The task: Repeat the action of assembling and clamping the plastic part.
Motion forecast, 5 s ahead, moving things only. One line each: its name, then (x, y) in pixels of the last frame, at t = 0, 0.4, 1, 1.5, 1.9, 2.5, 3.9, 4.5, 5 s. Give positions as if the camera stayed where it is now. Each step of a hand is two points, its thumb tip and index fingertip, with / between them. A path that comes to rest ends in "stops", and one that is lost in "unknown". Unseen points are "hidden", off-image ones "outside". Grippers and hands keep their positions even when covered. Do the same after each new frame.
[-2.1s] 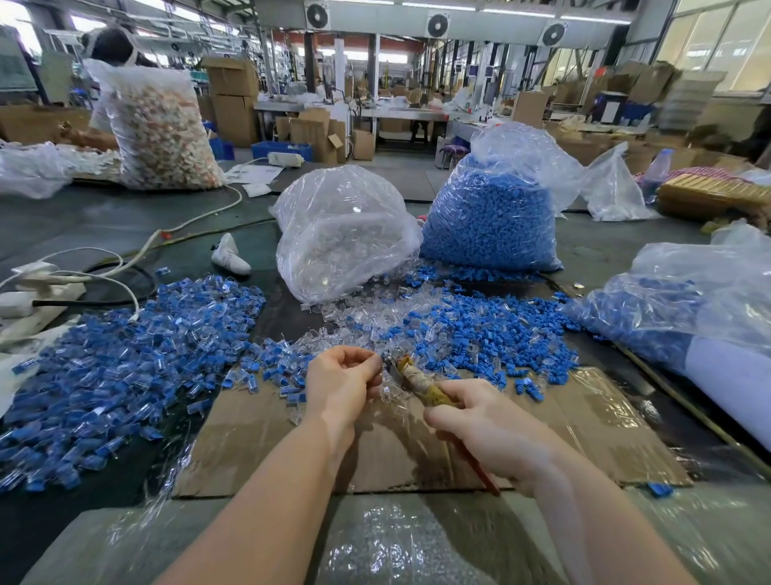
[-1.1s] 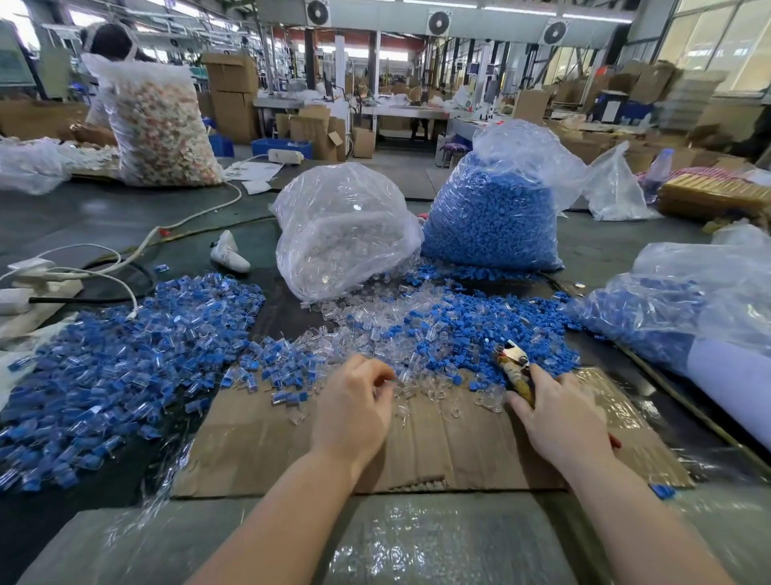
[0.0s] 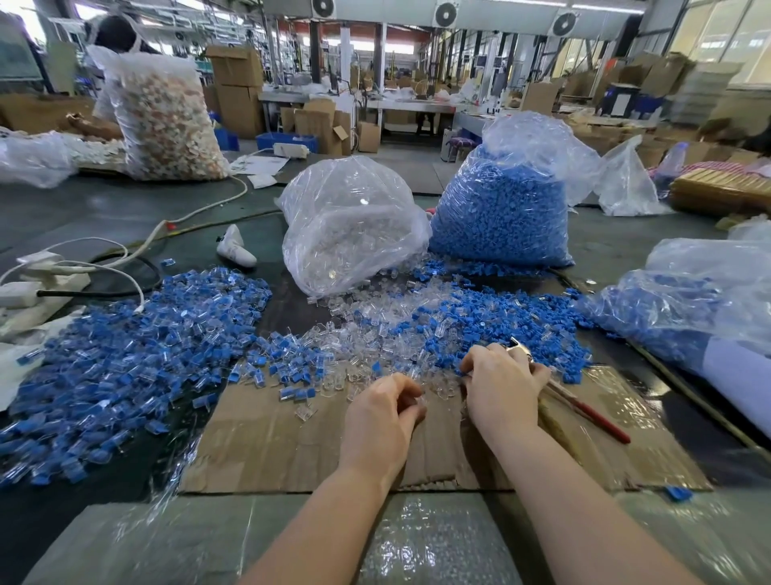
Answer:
pliers with red and taped handles: (554, 396) (554, 396) (554, 396) (554, 396) (554, 396) (554, 396) (469, 382) (451, 401) (456, 401)
clear plastic shell: (420, 399) (423, 400) (414, 387) (413, 389) (417, 393) (418, 394) (398, 354) stops
small blue plastic insert: hidden hidden (432, 381) (422, 394) (424, 397) (424, 397) (403, 355) stops
left hand: (428, 399)/(427, 390) (430, 398)/(428, 395) (420, 390)/(423, 391) (415, 391)/(423, 386) (417, 392)/(428, 391) (418, 393)/(427, 390) (397, 354)/(401, 351) (389, 349)/(392, 349) (391, 354)/(395, 354)
right hand: (474, 369)/(462, 363) (473, 368)/(468, 363) (437, 386)/(435, 384) (427, 402)/(426, 401) (419, 403)/(422, 397) (418, 407)/(422, 396) (456, 388)/(465, 407) (443, 396)/(443, 416) (445, 401)/(448, 413)

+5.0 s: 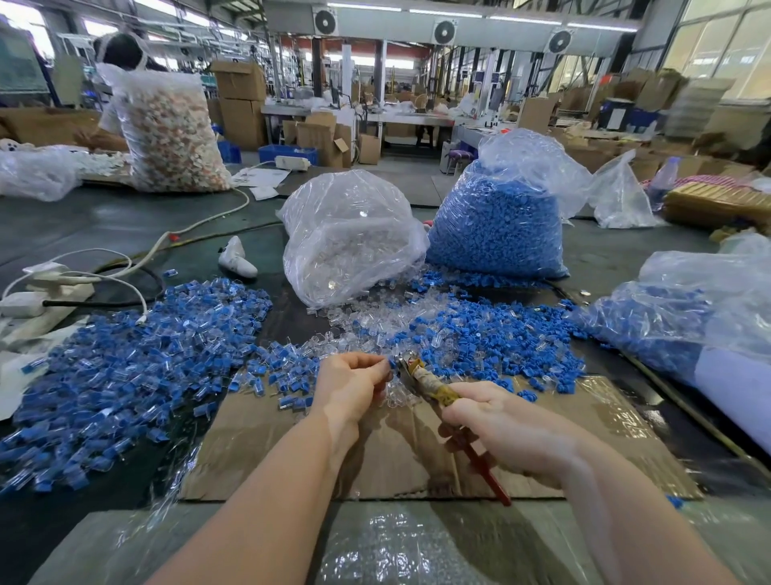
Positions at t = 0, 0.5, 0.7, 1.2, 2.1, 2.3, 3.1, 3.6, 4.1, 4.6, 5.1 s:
pliers with red and taped handles: (446, 408) (444, 407) (445, 408) (504, 381) (545, 406) stops
clear plastic shell: (390, 362) (393, 363) (394, 362) (314, 357) hidden hidden hidden hidden hidden hidden hidden
small blue plastic insert: hidden hidden hidden hidden (481, 391) (482, 390) (428, 392) (419, 393) (417, 401) stops
left hand: (388, 364)/(392, 364) (389, 365)/(393, 363) (389, 362)/(394, 361) (302, 354)/(311, 349) (470, 410)/(483, 385) (462, 416)/(465, 411) (406, 395)/(418, 389) (409, 401)/(411, 390) (408, 400)/(412, 391) (403, 397)/(411, 390) (410, 399)/(410, 393)
right hand: (440, 410)/(443, 422) (428, 408)/(445, 426) (424, 404)/(444, 424) (488, 389)/(497, 378) (490, 374)/(483, 356) (467, 379)/(472, 376) (432, 390)/(429, 389) (423, 398)/(423, 398) (416, 407)/(427, 422) (408, 408)/(404, 386) (412, 405)/(409, 386)

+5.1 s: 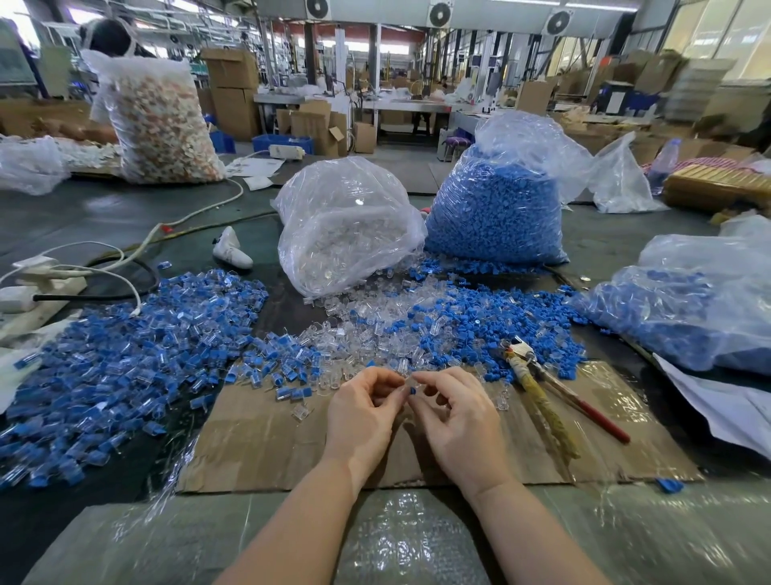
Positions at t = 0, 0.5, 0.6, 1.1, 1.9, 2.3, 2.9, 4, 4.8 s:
pliers with red and taped handles: (546, 392) (538, 384) (538, 384) (447, 390) (441, 403) (442, 399) (514, 374) (557, 393) (557, 393)
clear plastic shell: (407, 385) (405, 383) (404, 383) (396, 361) (393, 357) (394, 360) (296, 355) hidden hidden
small blue plastic insert: (412, 390) (410, 388) (409, 387) (400, 362) (398, 358) (399, 362) hidden hidden hidden
left hand: (409, 388)/(410, 383) (404, 387)/(405, 380) (403, 387)/(404, 380) (393, 357)/(392, 356) (386, 355)/(385, 355) (384, 357)/(387, 355) (284, 351)/(291, 344) (450, 396)/(442, 382) (442, 393)/(450, 370)
right hand: (412, 394)/(409, 376) (528, 397)/(549, 384) (526, 396)/(547, 393) (445, 404)/(454, 418) (438, 410)/(446, 417) (437, 407)/(445, 420) (506, 384)/(517, 366) (487, 366)/(489, 365) (457, 376)/(449, 360)

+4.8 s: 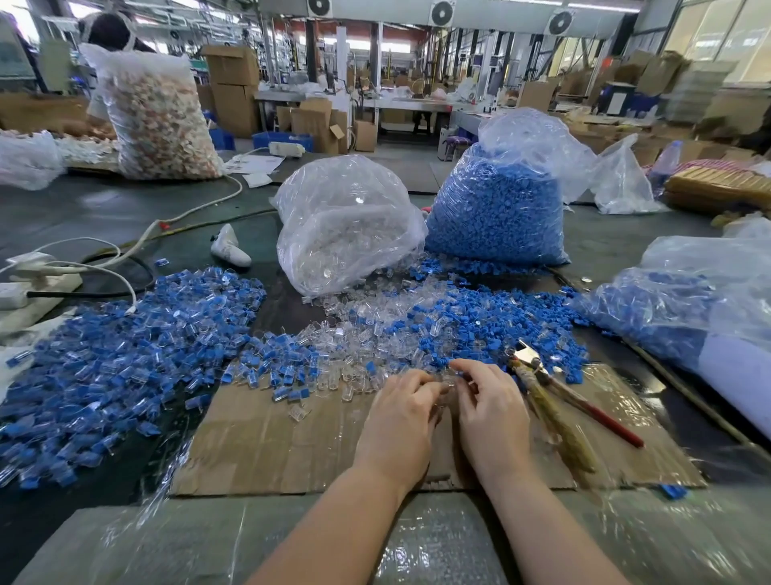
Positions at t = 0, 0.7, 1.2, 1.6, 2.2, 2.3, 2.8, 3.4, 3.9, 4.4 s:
clear plastic shell: (441, 388) (426, 390) (415, 384) (411, 389) (407, 386) (407, 386) (410, 383) (414, 388) stops
small blue plastic insert: (458, 373) (446, 377) (440, 381) (445, 378) (441, 379) (440, 379) (433, 380) (422, 388) stops
left hand: (442, 394)/(450, 371) (433, 389)/(435, 375) (421, 381)/(425, 373) (414, 388)/(423, 379) (411, 397)/(417, 374) (408, 394)/(418, 375) (410, 381)/(417, 370) (415, 389)/(419, 382) stops
right hand: (457, 377)/(449, 361) (455, 381)/(450, 374) (448, 382)/(444, 378) (452, 379)/(448, 378) (449, 382)/(446, 378) (448, 383)/(444, 379) (442, 383)/(439, 380) (423, 395)/(433, 405) stops

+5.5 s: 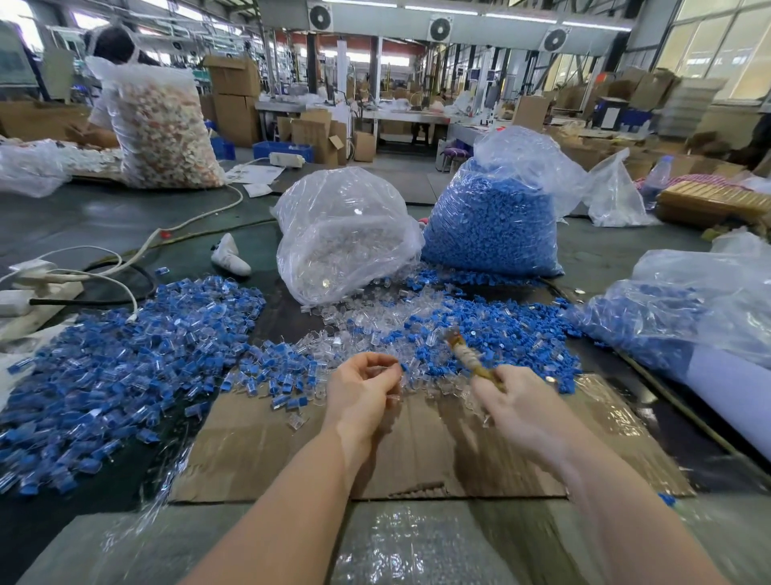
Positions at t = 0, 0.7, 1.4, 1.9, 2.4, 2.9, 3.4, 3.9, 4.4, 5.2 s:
pliers with red and taped handles: (484, 375) (438, 409) (437, 409) (509, 390) (541, 401) (555, 413) stops
clear plastic shell: (398, 367) (386, 361) (385, 363) (298, 365) hidden hidden hidden hidden hidden hidden
clear plastic shell: hidden hidden hidden hidden hidden (392, 395) (388, 397) (408, 402) (404, 399) (409, 404)
left hand: (399, 369)/(399, 363) (379, 363)/(381, 358) (378, 365)/(378, 358) (286, 363)/(294, 353) (392, 387)/(399, 372) (393, 390)/(397, 376) (390, 393)/(392, 376) (409, 399)/(410, 385) (405, 396)/(412, 370) (414, 402)/(415, 392)
right hand: (470, 375)/(480, 400) (442, 431)/(431, 426) (432, 421)/(433, 431) (498, 408)/(512, 379) (517, 399)/(552, 381) (486, 373)/(481, 372) (432, 386)/(437, 397) (429, 415)/(439, 417) (426, 416)/(437, 416) (430, 408)/(438, 414)

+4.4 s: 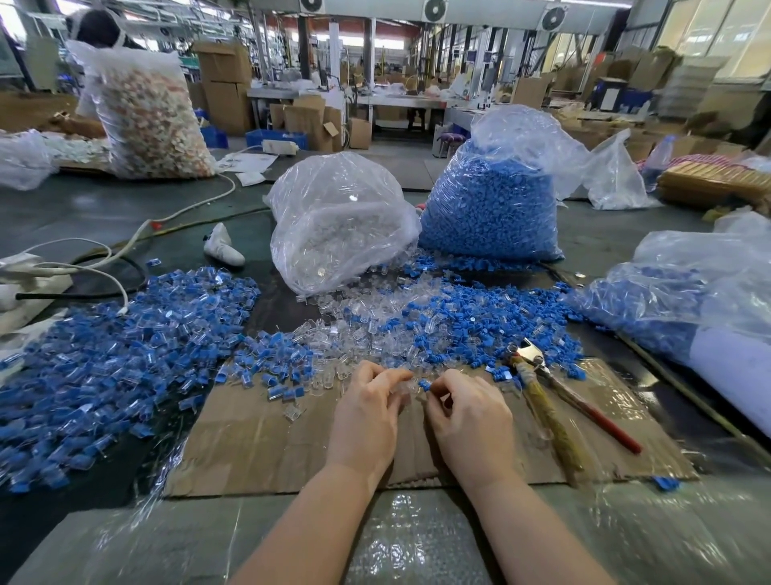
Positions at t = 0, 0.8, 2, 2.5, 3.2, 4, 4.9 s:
pliers with red and taped handles: (558, 399) (558, 399) (558, 399) (558, 399) (558, 399) (558, 399) (541, 386)
small blue plastic insert: (424, 385) (426, 383) (424, 384) (419, 384) (412, 385) (414, 391) (404, 383)
left hand: (404, 384)/(411, 358) (414, 390)/(415, 380) (396, 380)/(405, 351) (404, 385)/(417, 374) (401, 392)/(405, 371) (407, 394)/(416, 388) (400, 384)/(407, 376)
right hand: (427, 404)/(437, 404) (430, 395)/(438, 401) (427, 396)/(436, 403) (422, 400)/(432, 403) (420, 394)/(422, 396) (409, 394)/(418, 405) (513, 388)/(556, 367)

